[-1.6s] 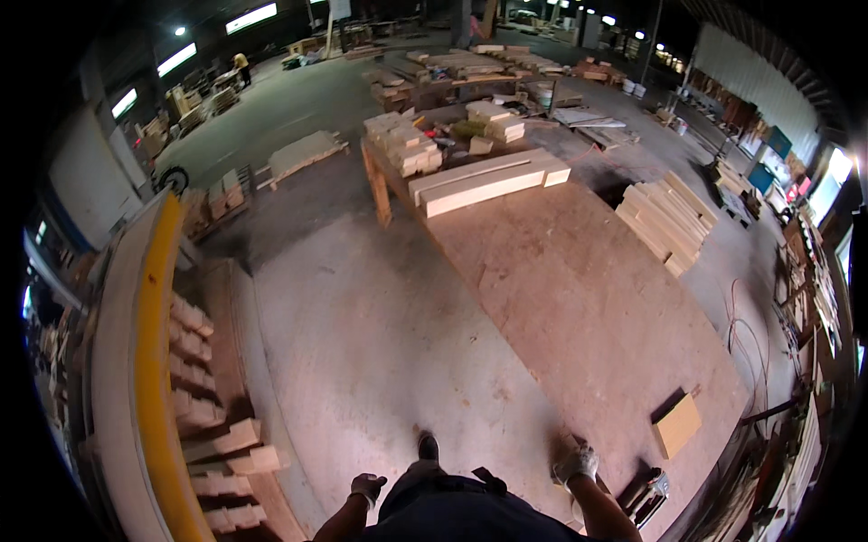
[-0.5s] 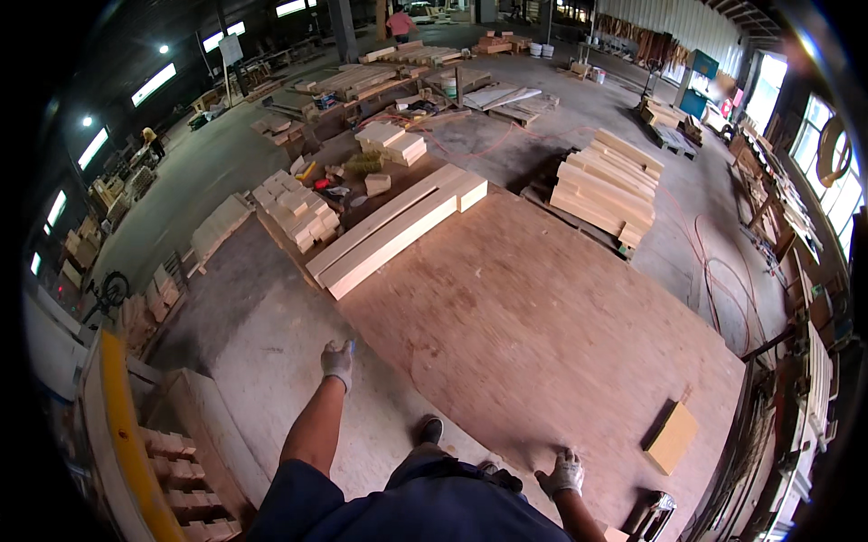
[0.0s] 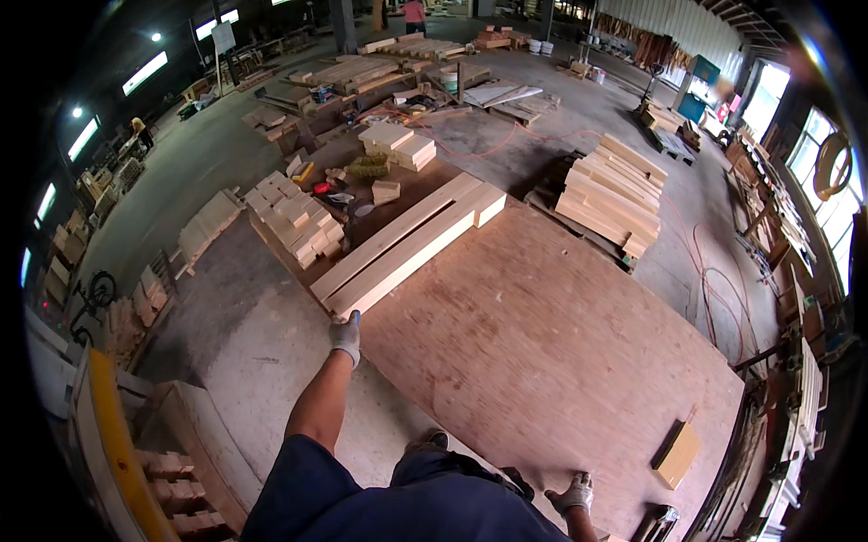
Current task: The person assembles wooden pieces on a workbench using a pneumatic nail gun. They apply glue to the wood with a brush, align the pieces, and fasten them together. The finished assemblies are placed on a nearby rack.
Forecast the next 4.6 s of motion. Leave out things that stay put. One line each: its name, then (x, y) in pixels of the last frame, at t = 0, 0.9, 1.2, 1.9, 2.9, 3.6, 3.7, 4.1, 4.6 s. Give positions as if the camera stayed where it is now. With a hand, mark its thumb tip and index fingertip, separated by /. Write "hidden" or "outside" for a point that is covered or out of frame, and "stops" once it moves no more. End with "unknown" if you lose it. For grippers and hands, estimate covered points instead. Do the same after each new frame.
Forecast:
long wooden beam with end block: (415, 249) (431, 252) (436, 245) (488, 309) (533, 402) (518, 402) (518, 402) (515, 407) (507, 401)
left hand: (355, 309)/(341, 312) (387, 324)/(369, 324) (394, 313)/(369, 281) (451, 393)/(434, 361) (547, 422)/(562, 395) (530, 426)/(553, 402) (530, 427)/(553, 402) (535, 431)/(557, 406) (528, 429)/(549, 403)
right hand: (545, 493)/(582, 472) (545, 494)/(583, 477) (544, 493)/(581, 477) (539, 491)/(581, 474) (541, 506)/(575, 485) (542, 506)/(565, 486) (542, 506)/(564, 486) (545, 505)/(567, 489) (622, 496)/(639, 489)

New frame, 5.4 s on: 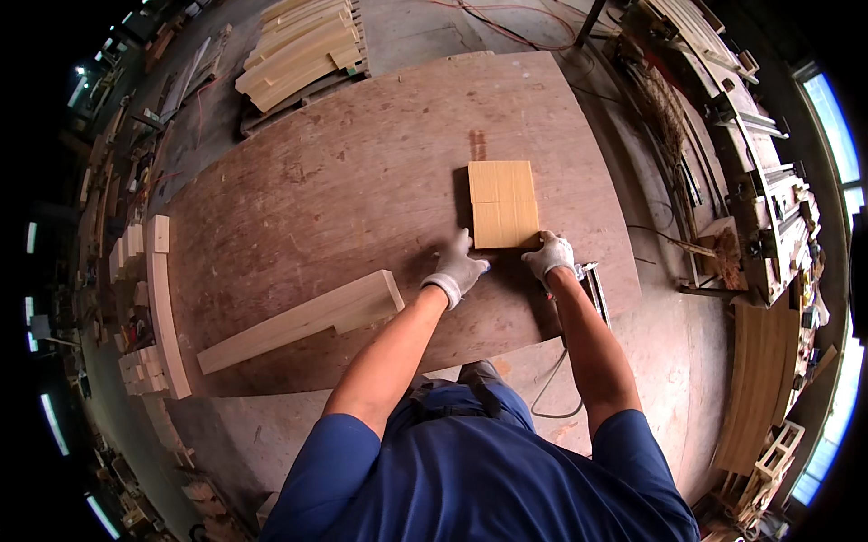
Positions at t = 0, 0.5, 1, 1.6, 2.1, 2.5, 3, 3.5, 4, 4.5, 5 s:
long wooden beam with end block: (304, 321) (304, 321) (304, 321) (304, 321) (304, 321) (299, 324) (300, 305) (298, 298) (305, 308) stops
small rectangular wooden board: (506, 224) (484, 254) (403, 275) (366, 297) (369, 296) (371, 295) (389, 322) (375, 330) stops
left hand: (483, 265)/(462, 229) (457, 270)/(444, 242) (363, 277)/(357, 268) (326, 287)/(327, 291) (329, 287)/(328, 289) (306, 333)/(299, 298) (305, 320)/(317, 297) (307, 305)/(311, 279) (396, 311)/(389, 307) stops
right hand: (525, 257)/(541, 240) (512, 274)/(521, 259) (443, 268)/(454, 259) (386, 280)/(399, 275) (384, 279)/(399, 277) (467, 312)/(477, 292) (479, 350)/(492, 312) (473, 350)/(486, 313) (468, 353)/(481, 314) unknown

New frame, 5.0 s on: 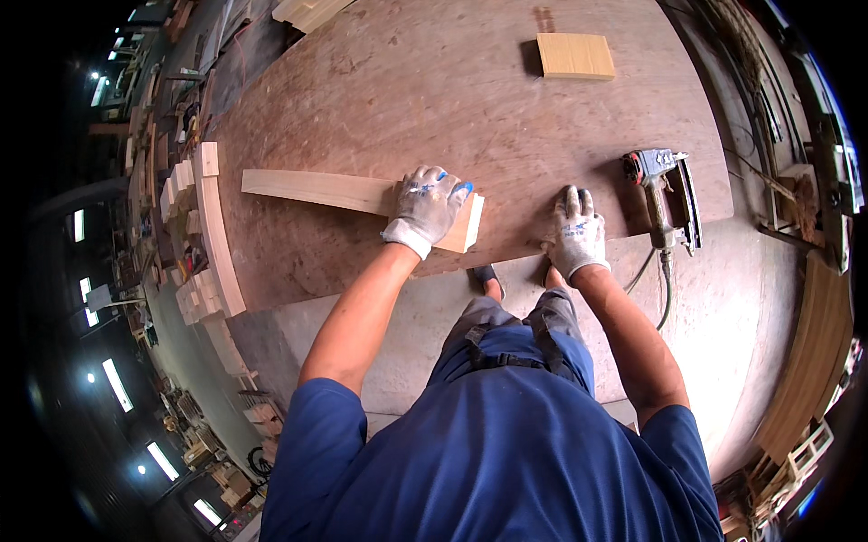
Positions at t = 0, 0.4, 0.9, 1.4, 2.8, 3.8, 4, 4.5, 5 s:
pneumatic nail gun: (662, 194) (662, 194) (662, 194) (664, 192) (529, 268) (521, 262) (520, 261) (530, 265) (537, 249)
left hand: (466, 188)/(456, 188) (468, 186)/(458, 185) (463, 242)/(452, 199) (453, 249)/(456, 213) (446, 239)/(458, 211) (447, 240)/(459, 211) (447, 239)/(459, 211) (447, 239)/(458, 211) (420, 239)/(426, 204)
right hand: (549, 244)/(562, 204) (550, 245)/(563, 206) (555, 237)/(569, 196) (638, 214)/(668, 187) (530, 296)/(533, 287) (524, 287)/(523, 272) (523, 287)/(523, 272) (531, 294)/(531, 282) (538, 277)/(541, 266)

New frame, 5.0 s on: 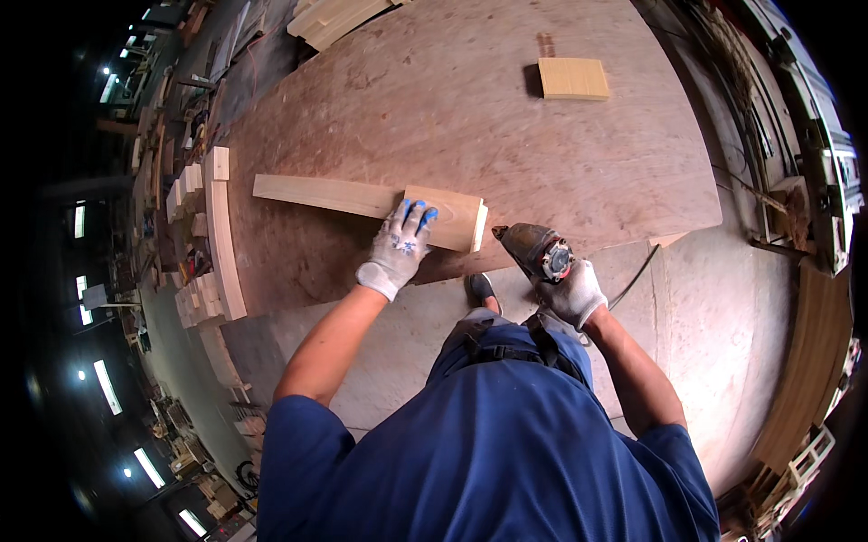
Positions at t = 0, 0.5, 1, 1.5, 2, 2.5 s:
pneumatic nail gun: (537, 252) (534, 242) stops
left hand: (426, 247)/(433, 213) (409, 245)/(416, 211) (405, 243)/(416, 211) stops
right hand: (538, 281)/(541, 271) (536, 270)/(540, 262) (534, 265)/(537, 257) stops

